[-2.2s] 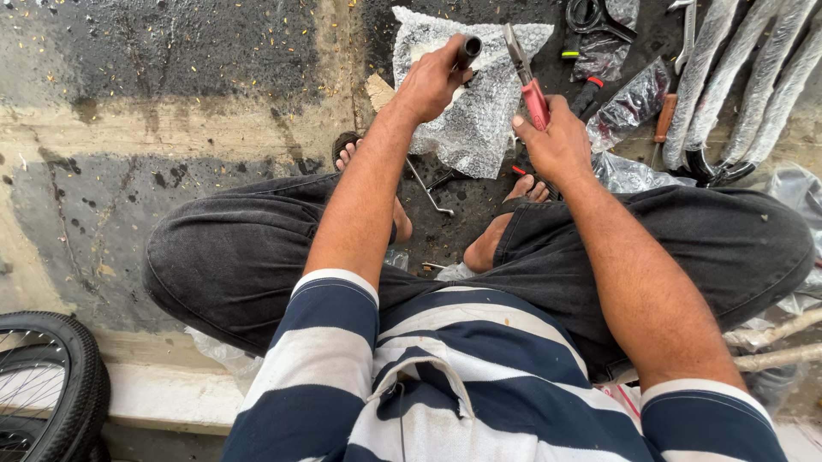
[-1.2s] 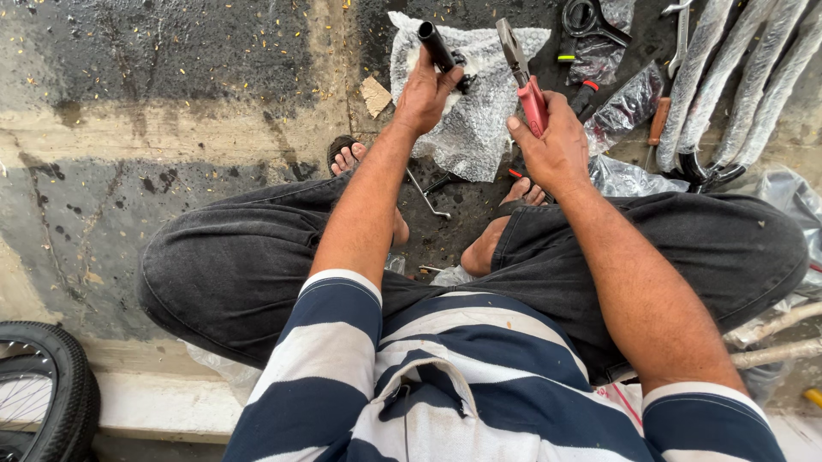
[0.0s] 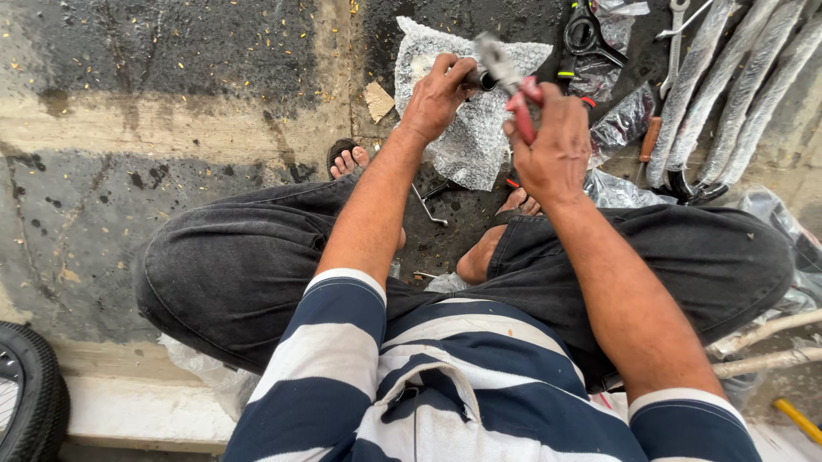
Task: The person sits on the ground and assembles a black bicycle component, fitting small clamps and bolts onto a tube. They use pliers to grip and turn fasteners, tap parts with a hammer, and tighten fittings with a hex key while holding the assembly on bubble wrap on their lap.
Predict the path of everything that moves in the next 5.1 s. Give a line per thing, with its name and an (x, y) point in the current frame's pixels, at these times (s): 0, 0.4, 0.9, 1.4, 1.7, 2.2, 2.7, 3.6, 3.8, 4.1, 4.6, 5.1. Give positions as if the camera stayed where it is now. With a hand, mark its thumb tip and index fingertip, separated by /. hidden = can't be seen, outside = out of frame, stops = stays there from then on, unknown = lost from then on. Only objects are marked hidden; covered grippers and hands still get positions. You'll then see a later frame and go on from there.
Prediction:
black metal seat post tube: (479, 80) (478, 80) (404, 31) (359, 70) (354, 95) (368, 90) hidden hidden hidden hidden hidden hidden
red-handled pliers: (511, 90) (579, 109) (565, 76) (548, 105) (549, 105) (552, 111) stops
bubble-wrapped bicycle saddle with black clamp: (465, 105) (465, 105) (465, 105) (465, 105) (465, 105) (466, 103) (441, 104) (291, 329) (254, 352) (268, 325) (263, 339) (263, 329)
left hand: (475, 86)/(482, 60) (475, 88)/(481, 59) (433, 37)/(415, 33) (384, 76)/(366, 85) (379, 107)/(353, 113) (448, 112)/(468, 84) (431, 96)/(436, 52) (316, 274)/(291, 213) (317, 258)/(282, 214) (330, 234)/(302, 195) (330, 259)/(297, 219) (334, 252)/(289, 216)
right hand: (506, 120)/(538, 85) (536, 110)/(594, 84) (540, 111)/(576, 96) (525, 124)/(556, 101) (496, 132)/(513, 114) (484, 130)/(497, 116) (475, 57)/(479, 54) (374, 225)/(378, 185) (346, 257)/(339, 212) (347, 239)/(333, 198) (349, 246)/(334, 205) (348, 248)/(327, 211)

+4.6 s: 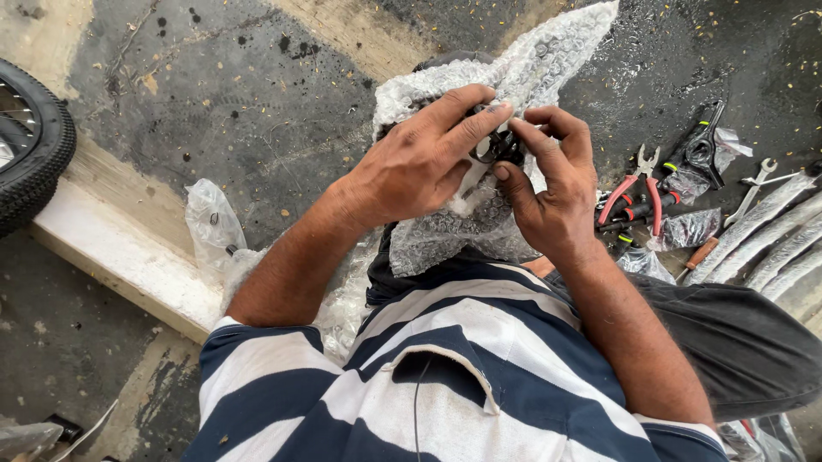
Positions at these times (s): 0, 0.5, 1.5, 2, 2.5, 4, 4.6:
black metal seat post tube: hidden hidden hidden hidden hidden (590, 124) (665, 127)
bubble-wrapped bicycle saddle with black clamp: (480, 154) (478, 152) (476, 149) (477, 134) (506, 121) (493, 156) (493, 156)
left hand: (470, 167)/(503, 105) (470, 167)/(492, 101) (461, 186)/(444, 105) (454, 191)/(435, 104) (521, 181)/(501, 76) (503, 144)/(533, 101) (499, 161)/(542, 101)
right hand: (495, 166)/(515, 121) (490, 167)/(508, 122) (575, 141)/(592, 128) (533, 195)/(543, 179) (549, 161)/(553, 143) (577, 150)/(648, 98) (660, 138)/(731, 99)

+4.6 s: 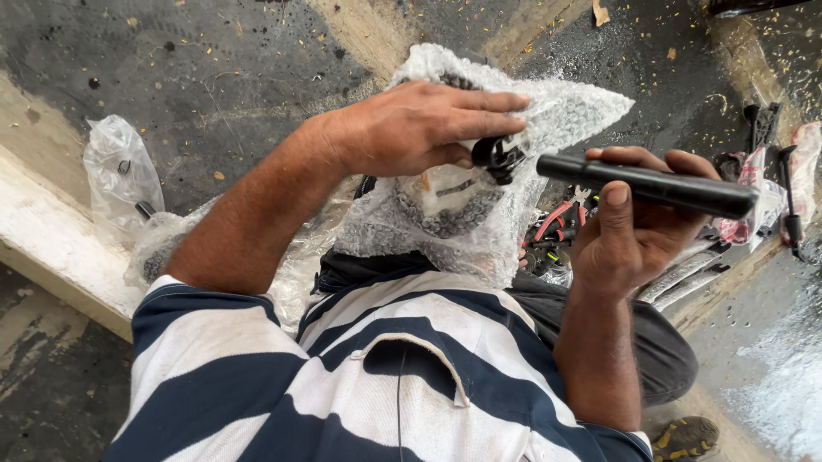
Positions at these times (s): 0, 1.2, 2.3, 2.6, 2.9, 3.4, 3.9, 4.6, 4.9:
black metal seat post tube: (646, 186) (569, 152) (595, 178) (608, 179) (614, 179) (600, 190) (548, 214) (481, 245) hidden
bubble-wrapped bicycle saddle with black clamp: (469, 167) (461, 171) (462, 174) (462, 175) (462, 175) (461, 173) (442, 173) (412, 152) (457, 129)
left hand: (472, 171)/(526, 125) (485, 188)/(522, 139) (498, 199)/(518, 144) (501, 199)/(521, 144) (499, 201)/(520, 144) (500, 203)/(520, 146) (483, 190)/(489, 123) (426, 147)/(429, 100) (453, 113)/(466, 62)
right hand: (621, 185)/(680, 164) (527, 151)/(557, 147) (553, 189)/(602, 157) (563, 182)/(608, 156) (569, 184)/(618, 160) (558, 189)/(624, 166) (504, 194)/(507, 183) (497, 145)/(513, 131) (512, 157)/(533, 141)

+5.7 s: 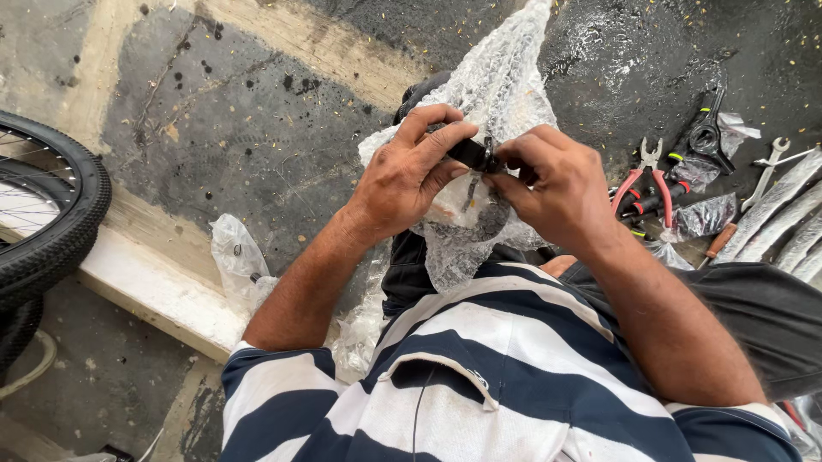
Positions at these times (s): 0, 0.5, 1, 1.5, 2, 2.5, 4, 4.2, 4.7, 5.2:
bubble-wrapped bicycle saddle with black clamp: (473, 160) (475, 163) (476, 164) (476, 165) (477, 166) (477, 165) (484, 157) (484, 159) (487, 160) (489, 165)
left hand: (466, 170)/(470, 127) (471, 171)/(475, 127) (474, 170)/(478, 128) (474, 170)/(477, 129) (475, 169)/(479, 127) (477, 169)/(480, 127) (448, 141)/(458, 112) (456, 146)/(471, 123) (465, 143)/(480, 121) (463, 137)/(472, 117)
right hand: (489, 181)/(498, 155) (496, 183)/(510, 154) (496, 177)/(514, 151) (497, 176)/(513, 155) (497, 178)/(512, 155) (503, 178)/(515, 161) (505, 171)/(501, 144) (506, 169)/(505, 146) (507, 181)/(514, 149) (505, 180)/(514, 153)

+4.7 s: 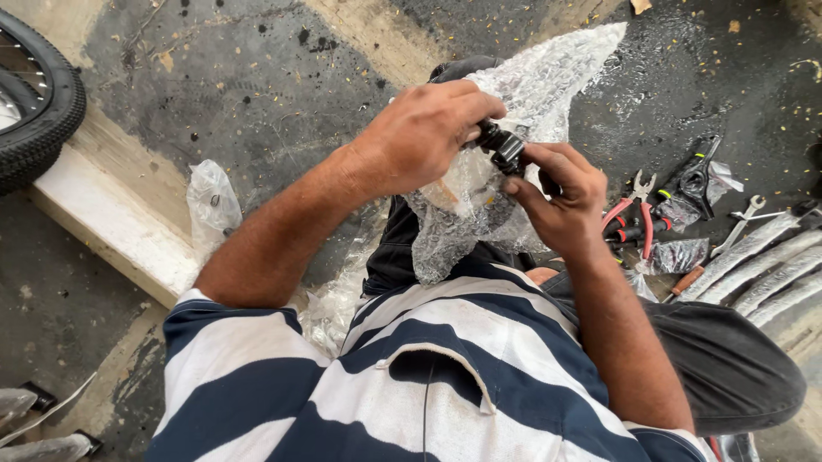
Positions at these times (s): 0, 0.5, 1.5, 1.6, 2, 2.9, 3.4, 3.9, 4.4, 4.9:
red-handled pliers: (636, 207) (636, 207) (636, 207) (636, 207) (636, 207) (648, 195) (752, 153) (538, 178) (763, 193) (739, 170)
bubble-wrapped bicycle saddle with black clamp: (495, 154) (496, 159) (486, 151) (495, 153) (511, 135) (519, 129) (519, 132) (512, 129) (516, 137) (515, 136)
left hand: (478, 130)/(497, 111) (477, 124)/(491, 105) (474, 181)/(493, 126) (474, 173)/(485, 120) (484, 148)/(462, 104) (513, 140)/(491, 102) (511, 142)/(494, 104) (503, 140)/(485, 105) stops
right hand: (508, 180)/(522, 149) (507, 178)/(521, 152) (513, 167)/(537, 139) (564, 148)/(576, 134) (532, 190)/(546, 181) (636, 192)/(644, 210) (708, 207)/(744, 146) (555, 246)/(556, 219) (656, 237)/(648, 210) (664, 186)/(688, 175)

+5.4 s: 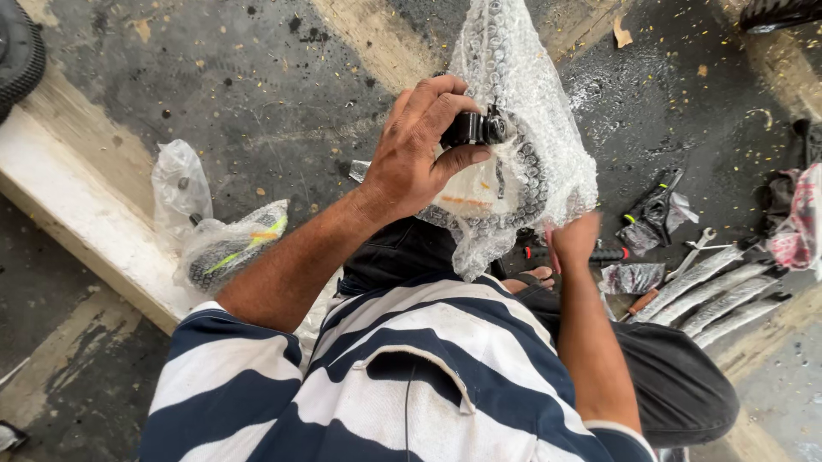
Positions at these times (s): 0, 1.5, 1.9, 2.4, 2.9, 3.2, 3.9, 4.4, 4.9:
bubble-wrapped bicycle saddle with black clamp: (503, 151) (498, 152) (497, 157) (511, 163) (502, 156) (497, 159) (483, 138) (494, 124) (496, 119)
left hand: (490, 159)/(476, 113) (477, 163)/(492, 115) (483, 161)/(498, 125) (492, 170)/(505, 137) (485, 166)/(493, 128) (487, 164)/(494, 128) (442, 121)/(445, 99) (454, 125)/(443, 107) (460, 139)/(448, 112)
right hand: (560, 202)/(579, 200) (495, 159)/(509, 125) (499, 167)/(525, 146) (510, 159)/(532, 145) (521, 151)/(533, 141) (511, 136)/(521, 130) (596, 89)/(591, 95) (522, 205)/(528, 195) (518, 212)/(540, 193)

